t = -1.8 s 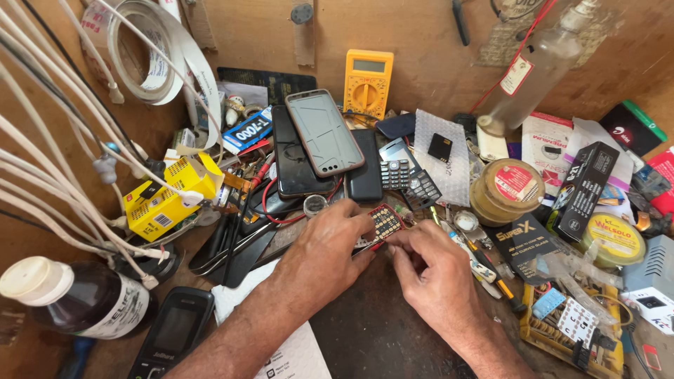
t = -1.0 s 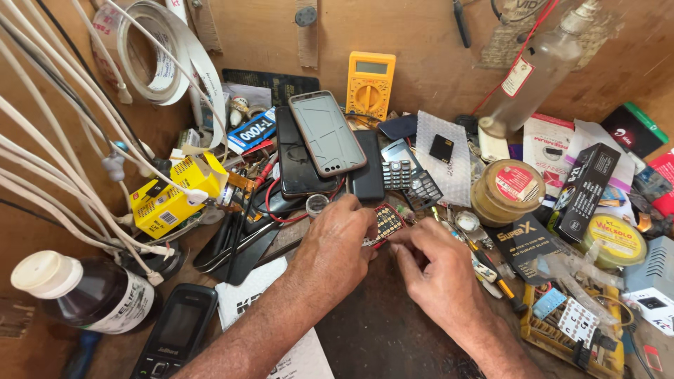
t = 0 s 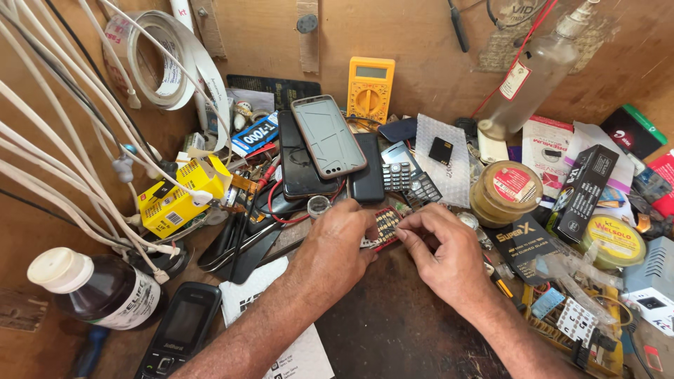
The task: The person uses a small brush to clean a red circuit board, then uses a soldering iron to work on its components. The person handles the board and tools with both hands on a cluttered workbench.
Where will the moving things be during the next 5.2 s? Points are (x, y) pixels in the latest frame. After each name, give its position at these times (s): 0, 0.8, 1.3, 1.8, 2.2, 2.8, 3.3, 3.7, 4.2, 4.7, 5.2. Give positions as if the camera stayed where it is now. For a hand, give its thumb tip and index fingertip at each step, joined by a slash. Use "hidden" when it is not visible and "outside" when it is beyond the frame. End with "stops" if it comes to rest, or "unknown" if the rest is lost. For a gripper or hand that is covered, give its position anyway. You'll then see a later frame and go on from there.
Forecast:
thin metal wire: (385, 237) (377, 245) (376, 244) (375, 245) (377, 245) (377, 247) (372, 244) stops
right hand: (404, 233)/(406, 226) (396, 250)/(392, 239) (395, 251)/(391, 240) (396, 251)/(392, 240) (397, 251)/(392, 240) (399, 250)/(393, 239) (396, 230)/(398, 222) (390, 233)/(389, 225) (389, 234)/(389, 226) (391, 231)/(393, 223) (394, 233)/(396, 227)

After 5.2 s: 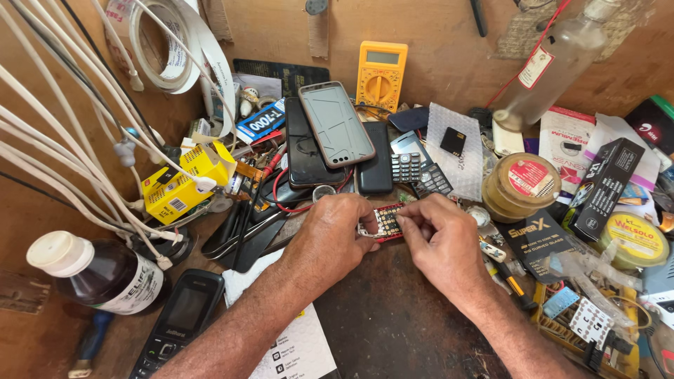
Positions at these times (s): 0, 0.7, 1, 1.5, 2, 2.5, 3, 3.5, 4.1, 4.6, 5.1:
right hand: (399, 224)/(401, 218) (402, 225)/(403, 219) (405, 223)/(406, 218) (407, 223)/(408, 218) (399, 229)/(398, 223) (398, 232)/(398, 225) (398, 232)/(399, 228) (399, 233)/(400, 228) (404, 245)/(404, 239) stops

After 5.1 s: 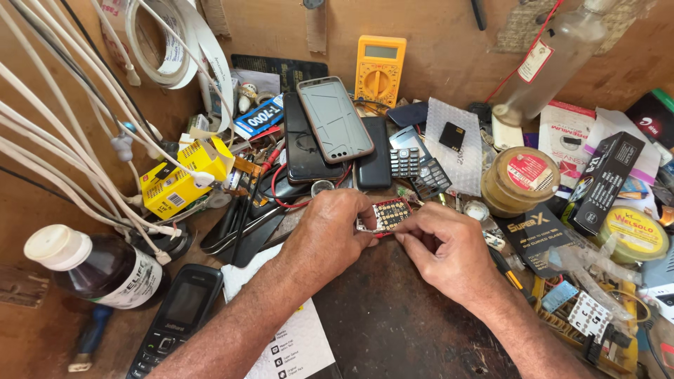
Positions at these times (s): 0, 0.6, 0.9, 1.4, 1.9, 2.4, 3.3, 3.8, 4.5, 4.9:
right hand: (402, 236)/(402, 230) (401, 237)/(400, 231) (402, 239)/(400, 232) (403, 239)/(403, 232) (412, 235)/(411, 228) (413, 234)/(413, 228) (407, 229)/(408, 224) (410, 229)/(412, 224) stops

